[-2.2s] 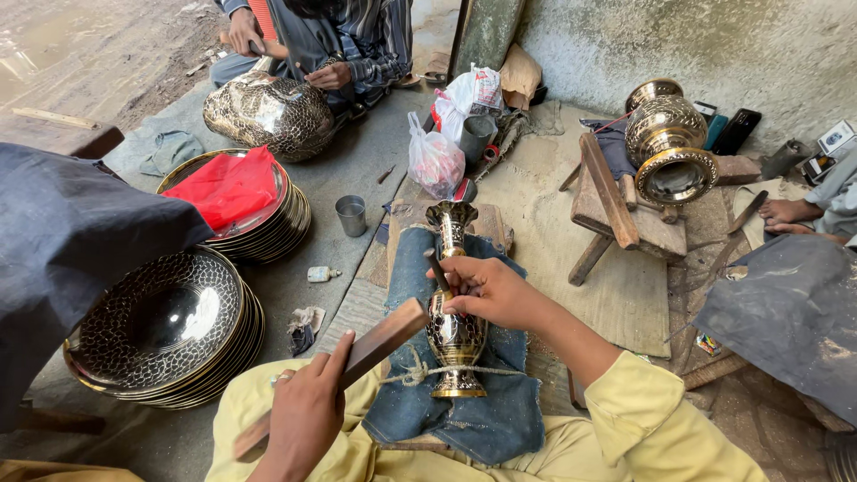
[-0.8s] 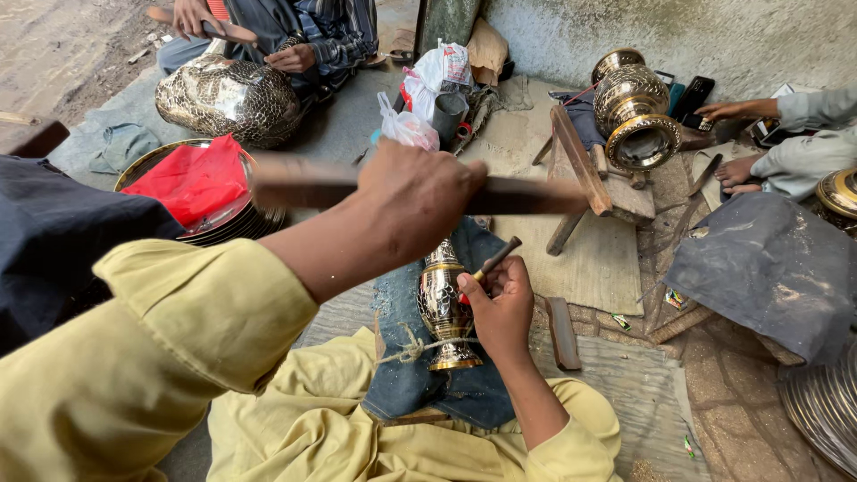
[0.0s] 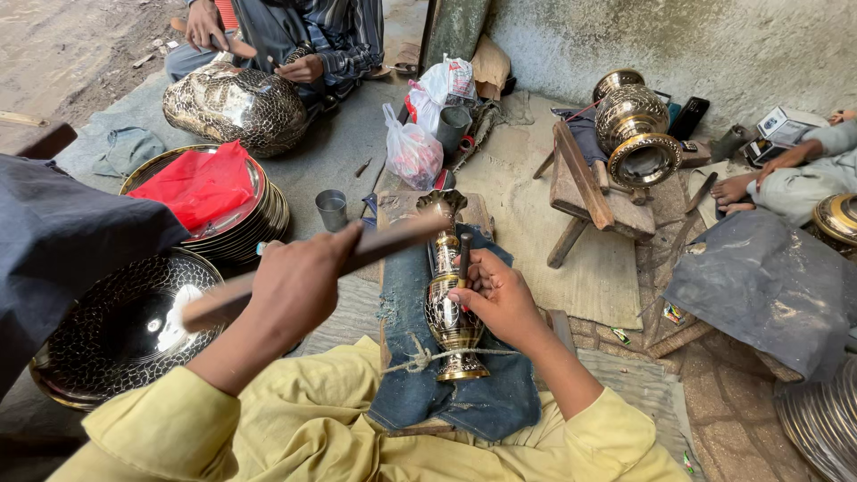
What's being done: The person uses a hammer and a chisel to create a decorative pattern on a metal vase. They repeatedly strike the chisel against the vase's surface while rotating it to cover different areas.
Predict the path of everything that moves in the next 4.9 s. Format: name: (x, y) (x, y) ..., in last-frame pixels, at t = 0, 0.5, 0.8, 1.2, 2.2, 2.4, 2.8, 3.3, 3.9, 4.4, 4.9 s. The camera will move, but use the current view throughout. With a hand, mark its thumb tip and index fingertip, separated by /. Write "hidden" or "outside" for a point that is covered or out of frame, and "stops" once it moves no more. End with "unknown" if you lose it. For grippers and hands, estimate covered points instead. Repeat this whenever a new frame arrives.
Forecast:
wooden bar mallet: (319, 270) (355, 258) (335, 339) (342, 343) (379, 225) (415, 208) (377, 223) (367, 230) (323, 303) (331, 356) (318, 322)
small metal chisel: (463, 265) (448, 272) (433, 291) (450, 272) (488, 271) (502, 280) (493, 282) (469, 271) (445, 278) (430, 315) (452, 279)
left hand: (321, 268)/(354, 227) (348, 300)/(345, 238) (337, 356)/(325, 298) (341, 368)/(337, 313) (393, 225)/(417, 210) (450, 217)/(458, 209) (413, 224)/(433, 207) (357, 245)/(383, 196) (320, 319)/(337, 259) (336, 364)/(329, 319) (322, 329)/(330, 277)
right hand: (451, 294)/(453, 266) (448, 300)/(442, 279) (445, 311)/(430, 289) (454, 299)/(442, 270) (465, 289)/(478, 269) (475, 290)/(494, 284) (466, 295)/(483, 283) (454, 294)/(463, 265) (445, 305)/(441, 273) (451, 324)/(429, 311) (453, 304)/(441, 275)

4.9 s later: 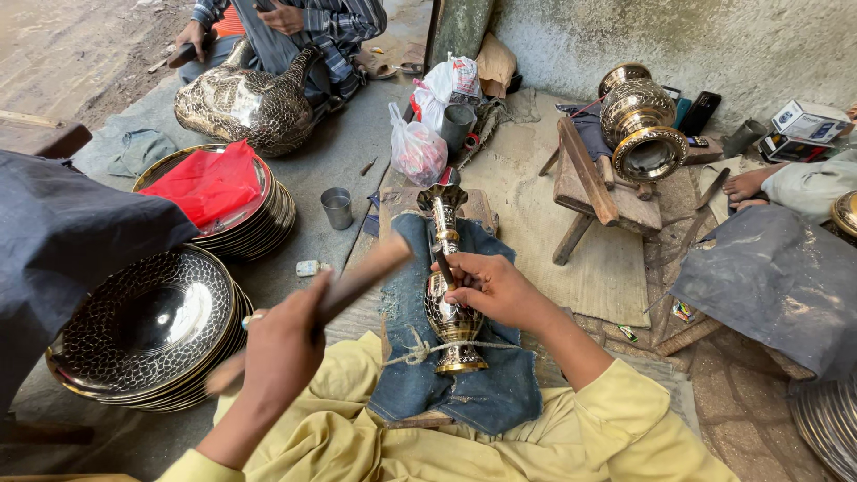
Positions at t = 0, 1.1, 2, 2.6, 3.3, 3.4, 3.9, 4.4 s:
wooden bar mallet: (313, 315) (404, 225) (324, 292) (364, 257) (349, 259) (386, 230) (340, 296) (324, 368)
small metal chisel: (446, 273) (497, 288) (453, 292) (497, 314) (483, 295) (483, 294) (446, 298) (420, 324)
left hand: (318, 322)/(326, 271) (453, 234)/(465, 214) (318, 304)/(346, 249) (426, 269)/(450, 229) (346, 261)/(389, 218) (369, 258)/(390, 188) (326, 329)/(336, 261) (330, 380)/(321, 330)
right hand: (447, 298)/(435, 269) (468, 294)/(487, 292) (450, 312)/(451, 283) (469, 320)/(492, 311) (459, 313)/(475, 298) (457, 309)/(475, 298) (445, 321)/(443, 301) (443, 334)/(417, 320)

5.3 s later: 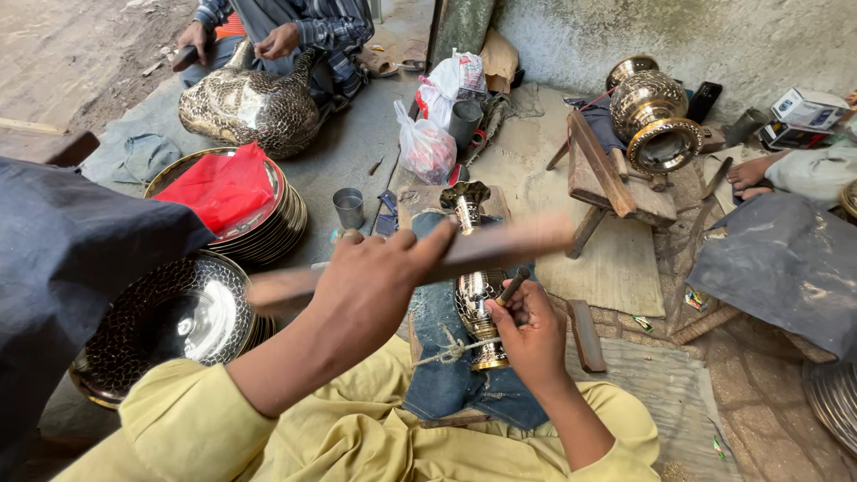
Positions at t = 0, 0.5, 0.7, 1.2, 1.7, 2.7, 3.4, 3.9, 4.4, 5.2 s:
wooden bar mallet: (408, 264) (376, 271) (386, 250) (395, 291) (398, 282) (375, 311) (354, 408) (336, 394) (367, 359) (393, 290)
small metal chisel: (509, 293) (512, 296) (513, 297) (501, 311) (502, 303) hidden (570, 304) (511, 275) (487, 284) (505, 293)
left hand: (399, 271)/(446, 219) (400, 267)/(432, 233) (411, 253)/(446, 211) (380, 294)/(429, 243) (380, 306)/(402, 238) (372, 316)/(420, 268) (344, 453)/(341, 398) (360, 402)/(329, 359) (363, 373)/(380, 309) (414, 290)/(455, 231)
right hand: (490, 302)/(502, 288) (488, 306)/(503, 297) (487, 305)/(504, 302) (481, 310)/(493, 303) (479, 309)/(494, 308) (483, 315)/(482, 304) (545, 309)/(555, 293) (499, 300)/(497, 266) (490, 306)/(478, 285) (491, 305)/(499, 285)

